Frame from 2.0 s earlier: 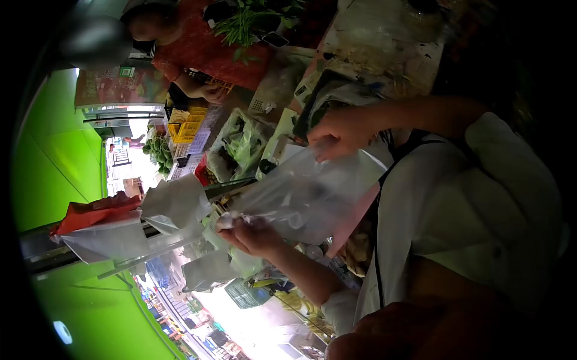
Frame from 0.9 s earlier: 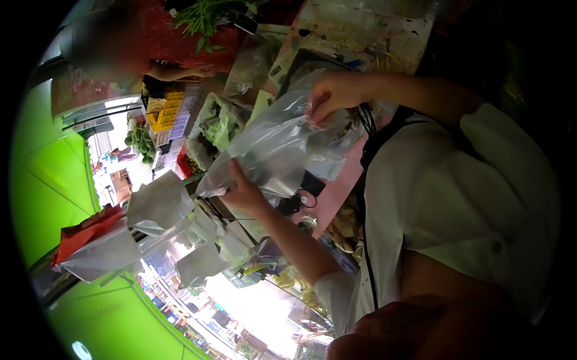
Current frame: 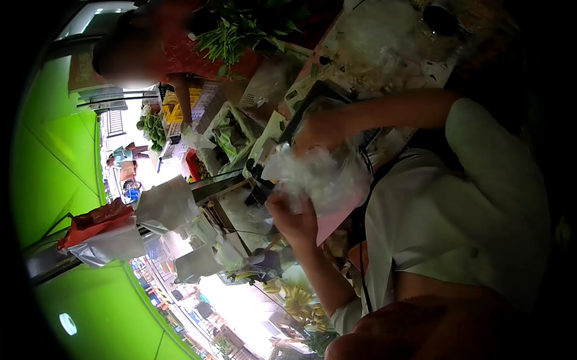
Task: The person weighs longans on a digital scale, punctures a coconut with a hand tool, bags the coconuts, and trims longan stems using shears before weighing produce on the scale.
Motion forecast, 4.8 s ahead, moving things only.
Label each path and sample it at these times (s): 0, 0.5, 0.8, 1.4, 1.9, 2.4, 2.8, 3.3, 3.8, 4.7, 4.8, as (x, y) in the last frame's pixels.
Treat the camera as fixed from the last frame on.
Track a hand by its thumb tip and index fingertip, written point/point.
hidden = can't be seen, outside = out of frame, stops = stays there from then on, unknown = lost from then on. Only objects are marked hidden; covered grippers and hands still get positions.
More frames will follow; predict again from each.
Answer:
clear plastic bag: (311, 175) (263, 79) (267, 88) (273, 94) (223, 90) (259, 72) (300, 39) (368, 54) (374, 50) stops
bunch of leafy greens: (239, 34) (239, 34) (239, 34) (239, 34) (265, 53) (298, 40) outside (398, 31) (405, 39) stops
clear bag of longans: (347, 171) (347, 171) (347, 171) (347, 171) (347, 171) (347, 171) (347, 171) (347, 171) (347, 171) (313, 125) (320, 129)
left hand: (302, 194)/(283, 192) (304, 222)/(290, 221) (257, 160)/(253, 162) (266, 104)/(262, 105) (235, 110)/(241, 112) (279, 95)/(269, 95) (278, 56)/(286, 60) (356, 51)/(353, 53) (332, 172)/(307, 191) (272, 155)/(258, 147) (284, 159)/(266, 151)
right hand: (318, 150)/(291, 152) (286, 66)/(302, 68) (275, 68)/(282, 75) (287, 55)/(286, 65) (286, 38)/(279, 46) (304, 15)/(299, 24) outside (400, 10)/(396, 9) (360, 123)/(359, 107) (316, 66)/(307, 64) (337, 74)/(326, 70)

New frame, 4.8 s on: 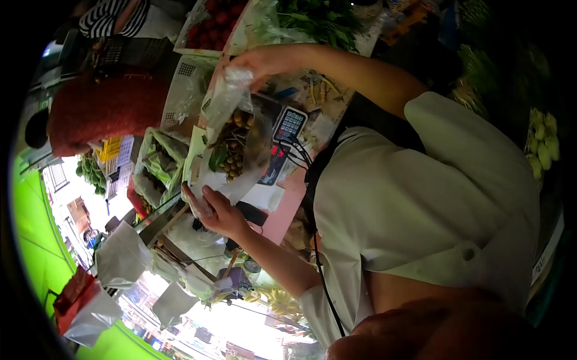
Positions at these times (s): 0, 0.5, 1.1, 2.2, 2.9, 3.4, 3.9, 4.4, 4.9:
yellow-handled shears: (325, 85) (325, 85) (340, 129) (267, 164) (262, 170) (251, 153) (258, 163) (250, 151) (262, 171)
leafy longan stems: (218, 157) (216, 159) (213, 164) hidden hidden hidden hidden (235, 172) (229, 174)
left hand: (205, 190)/(186, 185) (217, 185)/(191, 187) (218, 181)/(204, 176) (218, 168)/(216, 167) (215, 167)/(214, 169) (218, 173)/(218, 171) (220, 183)/(221, 177) (222, 185)/(224, 177) (213, 184)/(220, 176)
right hand: (241, 77)/(230, 75) (320, 85)/(318, 74) (348, 152)/(335, 122) (256, 175)/(269, 175) (247, 176)/(261, 179) (247, 166)/(266, 166) (246, 174)/(261, 173) (248, 169)/(263, 160) (245, 175)/(259, 176)

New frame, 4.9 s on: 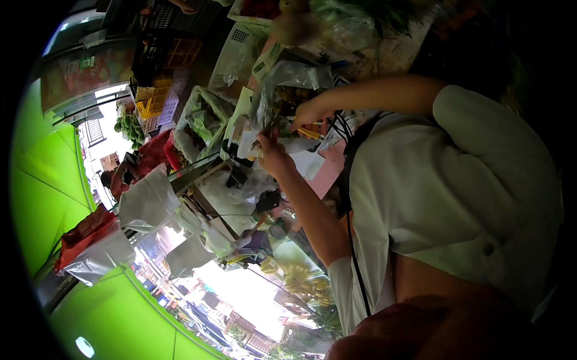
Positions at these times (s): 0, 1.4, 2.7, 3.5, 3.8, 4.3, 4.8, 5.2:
clear bag of longans: (288, 99) (283, 93) (277, 97) (286, 106) (288, 100) stops
yellow-handled shears: (307, 130) (372, 67) hidden hidden (378, 66) stops
leafy longan stems: (273, 129) (191, 143) (286, 170) (279, 186) (304, 174) (278, 216) hidden hidden
left hand: (257, 135)/(264, 130) (170, 154)/(175, 136) (263, 177)/(270, 162) (261, 185)/(260, 170) (290, 172)/(296, 169) (268, 206)/(270, 197) (333, 207)/(340, 205) (344, 192)/(350, 192)
right hand: (289, 131)/(303, 136) (372, 83)/(381, 76) (289, 54)/(276, 51) (329, 80)/(321, 60) (365, 87)/(366, 70) (353, 81)/(349, 70) (340, 86)/(333, 75) (340, 86)/(337, 78)

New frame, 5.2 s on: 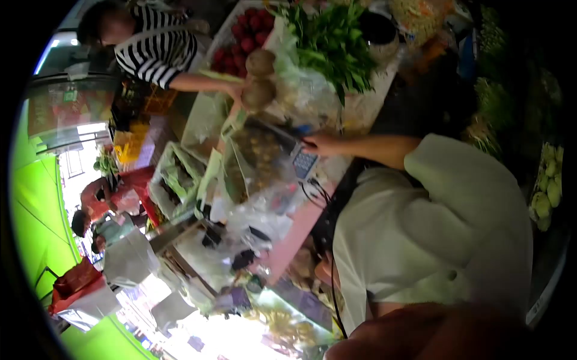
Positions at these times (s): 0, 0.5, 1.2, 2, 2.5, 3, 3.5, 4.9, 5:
left hand: (314, 248)/(320, 247) (324, 258)/(329, 258) (351, 261)/(355, 262) (342, 260)/(344, 259) (346, 267)/(348, 266) (342, 270)/(345, 270) (337, 268)/(340, 268) (341, 254)/(343, 252) (337, 254)/(339, 251)
right hand: (303, 153)/(300, 145) (306, 165)/(301, 141) (305, 163)/(298, 141) (310, 160)/(309, 141) (311, 150)/(308, 143) (305, 153)/(300, 146) (307, 154)/(303, 141) (246, 285)/(231, 281) (266, 330)/(249, 331)

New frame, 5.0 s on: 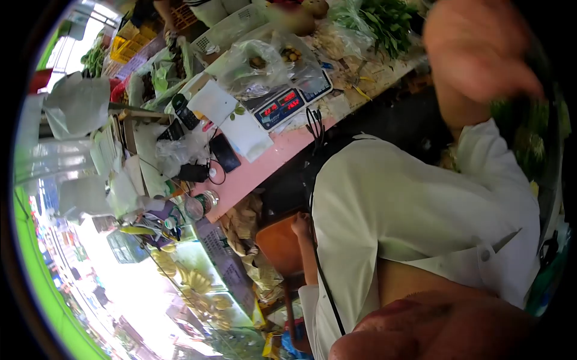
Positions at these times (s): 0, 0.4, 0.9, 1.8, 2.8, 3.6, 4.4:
left hand: (299, 211)/(300, 210) (289, 189)/(290, 189) (281, 153)/(278, 154) (308, 187)/(308, 189) (318, 125)/(311, 128) (275, 129)/(277, 133) unknown
right hand: outside outside outside (312, 34)/(314, 18) (332, 75)/(330, 74) (339, 118)/(339, 115) (353, 103)/(352, 101)

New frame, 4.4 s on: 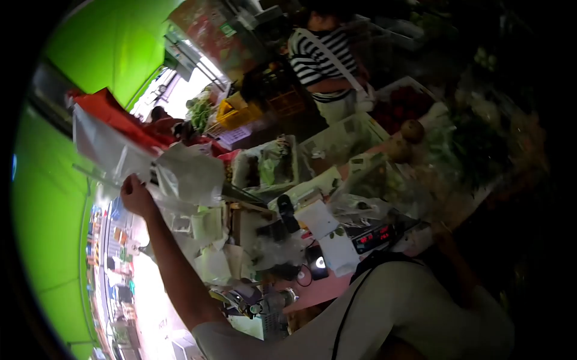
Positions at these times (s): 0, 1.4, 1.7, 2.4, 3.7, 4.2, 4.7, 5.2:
round brown coconut: (398, 150) (396, 150) (386, 134) (391, 78) (400, 153) stops
clear plastic bag: (113, 153) (302, 275) (312, 309) (339, 302) (335, 241) (356, 259) (326, 254) (348, 253)
left hand: (132, 174)/(126, 183) (302, 319)/(304, 322) (322, 345)/(315, 349) (308, 338)/(314, 338) (314, 297)/(314, 305) (322, 265)/(319, 279) (283, 274)/(284, 282) (324, 278)/(321, 273)
right hand: (435, 236)/(435, 233) (394, 151)/(387, 139) (386, 135)/(389, 113) (392, 76)/(400, 51) (400, 144)/(399, 129) (383, 247)/(368, 241) (370, 253)/(364, 250) (353, 255)/(362, 255)

